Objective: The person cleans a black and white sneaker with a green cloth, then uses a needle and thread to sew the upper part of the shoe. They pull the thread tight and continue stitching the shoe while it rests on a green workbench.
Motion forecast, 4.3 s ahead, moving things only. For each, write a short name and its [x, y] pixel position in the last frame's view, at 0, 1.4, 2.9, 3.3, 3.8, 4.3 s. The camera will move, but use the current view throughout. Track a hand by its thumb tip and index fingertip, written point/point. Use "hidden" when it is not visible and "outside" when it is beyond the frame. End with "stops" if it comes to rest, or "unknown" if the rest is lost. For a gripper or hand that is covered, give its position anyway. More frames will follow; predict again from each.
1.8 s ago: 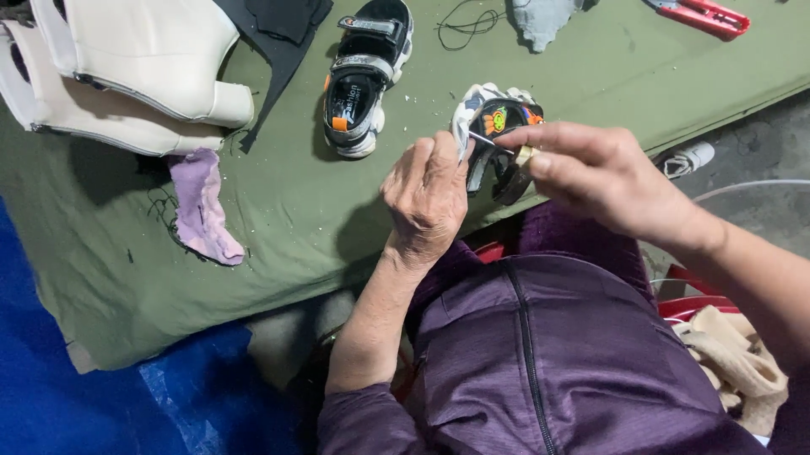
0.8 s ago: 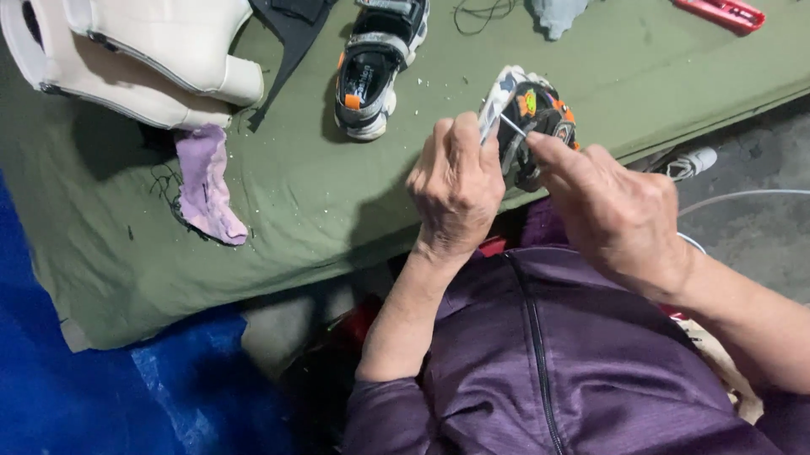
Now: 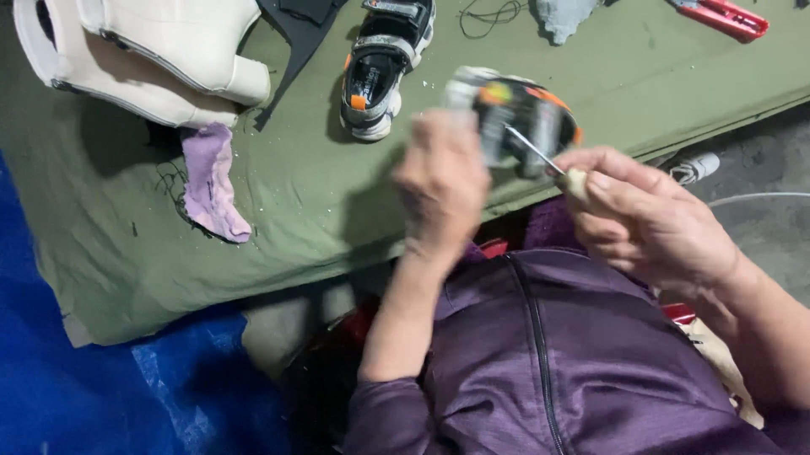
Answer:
black child's sandal with white sole and orange tabs: [516, 120] [494, 132] [512, 120] [536, 147] [466, 165] [495, 146]
wooden-handled stitching awl: [567, 179] [509, 138] [502, 128] [537, 176] [616, 159] outside
left hand: [468, 126]/[460, 136] [457, 119]/[442, 120] [482, 141]/[469, 132] [500, 157]/[488, 151] [422, 121]/[405, 133] [494, 41]/[472, 64]
right hand: [588, 188]/[556, 169] [530, 167]/[512, 135] [523, 157]/[507, 124] [560, 182]/[533, 164] [620, 189]/[622, 153] [530, 17]/[549, 4]

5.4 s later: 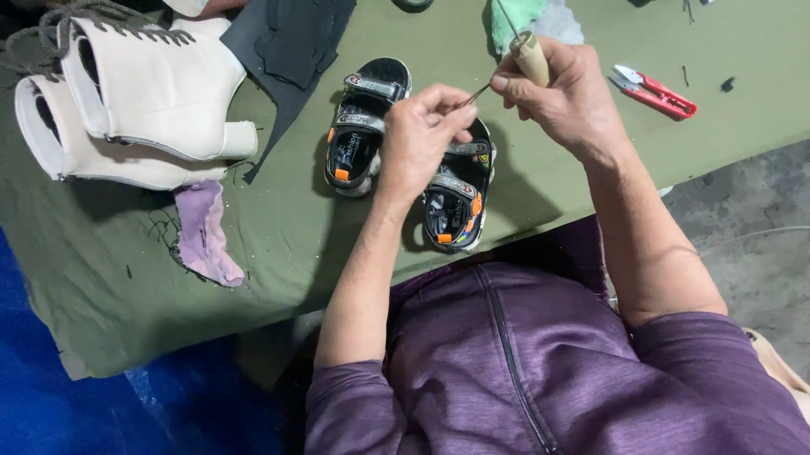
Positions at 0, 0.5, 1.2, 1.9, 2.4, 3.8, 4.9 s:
black child's sandal with white sole and orange tabs: [459, 187] [459, 187] [459, 187] [459, 187] [459, 187] [458, 172] [439, 158]
wooden-handled stitching awl: [524, 48] [579, 30] [555, 56] [591, 60] [595, 68] [548, 76] [512, 127]
length of black thread: [476, 95] [465, 116] [467, 109] [444, 114] [474, 125] [500, 105] [535, 106]
left hand: [473, 112]/[470, 97] [404, 94]/[406, 98] [425, 97]/[432, 95] [319, 113]/[332, 113] [364, 103]/[366, 99] [470, 172]/[427, 151] [420, 152]/[431, 109]
right hand: [491, 80]/[502, 82] [535, 56]/[542, 53] [519, 76]/[521, 67] [558, 83]/[558, 70] [572, 88]/[567, 80] [541, 95]/[553, 89] [514, 138]/[504, 111]

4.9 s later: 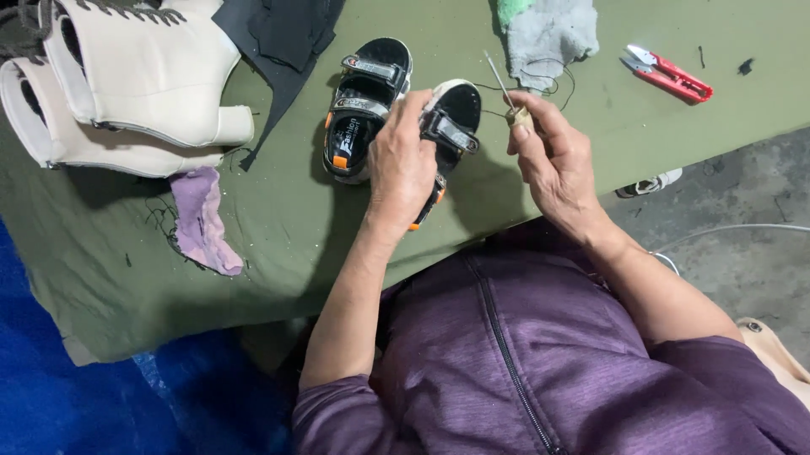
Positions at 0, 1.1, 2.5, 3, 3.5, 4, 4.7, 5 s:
black child's sandal with white sole and orange tabs: [440, 145] [432, 146] [459, 149] [461, 150] [463, 151] [457, 158] [466, 155] [469, 154]
wooden-handled stitching awl: [516, 114] [466, 133] [493, 136] [492, 135] [495, 136] [494, 142] stops
left hand: [420, 140]/[431, 93] [412, 132]/[414, 98] [456, 117]/[438, 120] [458, 120]/[442, 122] [462, 124]/[444, 125] [454, 134]/[438, 133] [465, 143]/[459, 137] [465, 145]/[467, 142]
right hand: [519, 125]/[509, 96] [473, 155]/[464, 124] [502, 157]/[491, 128] [501, 155]/[491, 127] [504, 155]/[494, 125] [507, 167]/[494, 139] [509, 175]/[498, 148] [514, 175]/[500, 151]

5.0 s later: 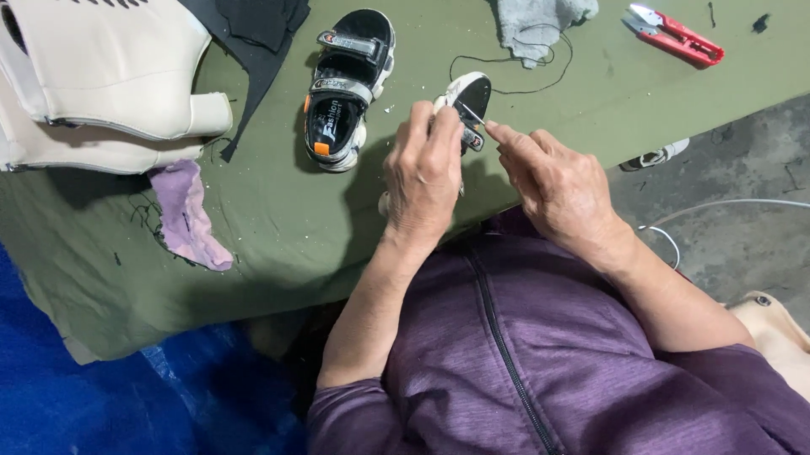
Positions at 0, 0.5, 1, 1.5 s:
wooden-handled stitching awl: [487, 126] [517, 152] [492, 133] [497, 152]
left hand: [452, 128]/[454, 124] [466, 135]/[465, 134] [456, 128]/[456, 129] [472, 134]/[429, 115]
right hand: [507, 158]/[491, 132] [530, 158]/[504, 138] [510, 161]/[486, 132] [506, 162]/[488, 132]

